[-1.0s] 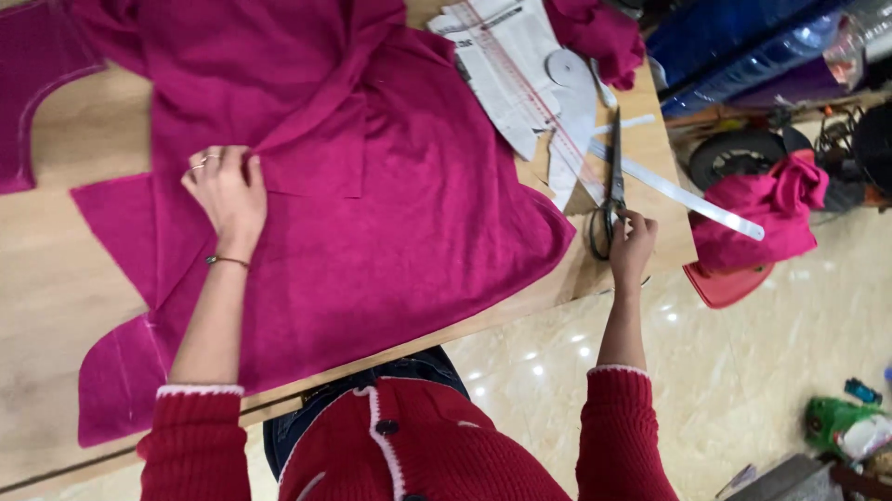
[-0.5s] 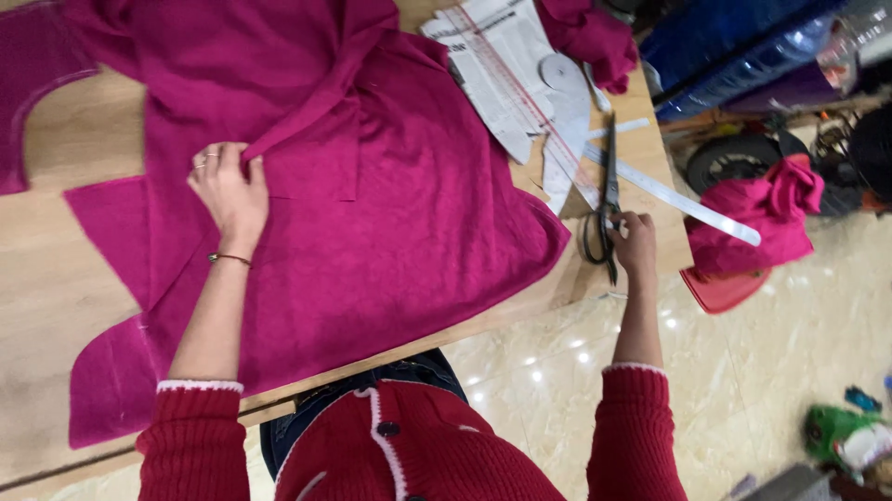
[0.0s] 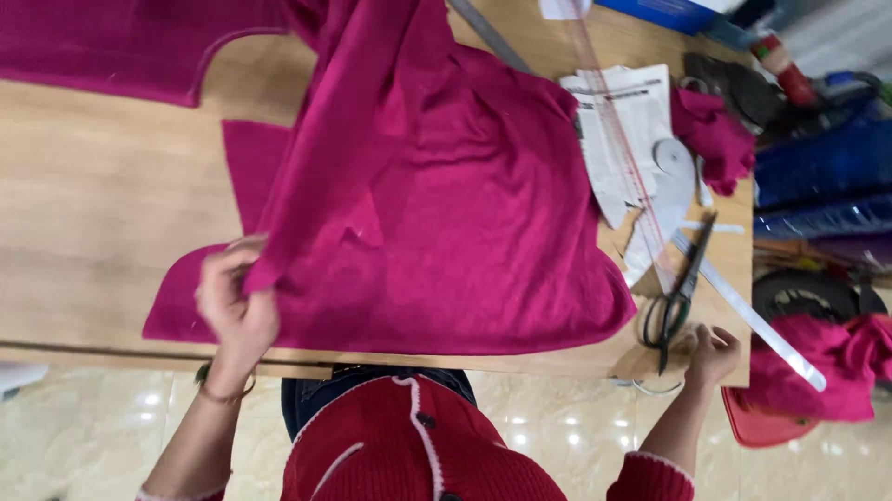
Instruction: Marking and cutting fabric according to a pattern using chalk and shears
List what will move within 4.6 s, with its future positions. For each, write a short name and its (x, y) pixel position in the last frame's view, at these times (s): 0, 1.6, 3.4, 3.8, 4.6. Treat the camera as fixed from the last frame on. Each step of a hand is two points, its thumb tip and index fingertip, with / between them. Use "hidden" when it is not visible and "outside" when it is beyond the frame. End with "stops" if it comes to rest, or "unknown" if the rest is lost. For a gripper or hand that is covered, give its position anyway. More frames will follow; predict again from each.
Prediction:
large magenta fabric: (411, 195) (277, 149) (437, 232) (403, 250) (401, 249)
left hand: (263, 256)/(259, 253) (133, 57)/(111, 18) (215, 287)/(198, 266) (205, 344)/(233, 323) (163, 351)/(184, 328)
right hand: (701, 318)/(714, 323) outside (786, 356)/(790, 343) (645, 394)/(656, 369) (674, 397)/(676, 390)

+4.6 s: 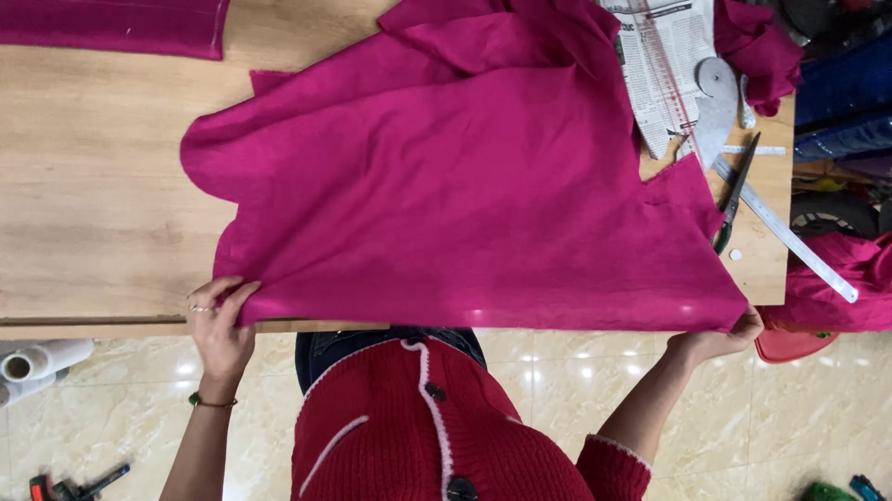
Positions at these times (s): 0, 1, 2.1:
large magenta fabric: (460, 188) (399, 181) (358, 162)
left hand: (241, 307)/(259, 283) (311, 296)/(286, 273) (311, 302)/(327, 284)
right hand: (736, 310)/(739, 304) (333, 396)/(299, 372) (609, 277)/(607, 260)

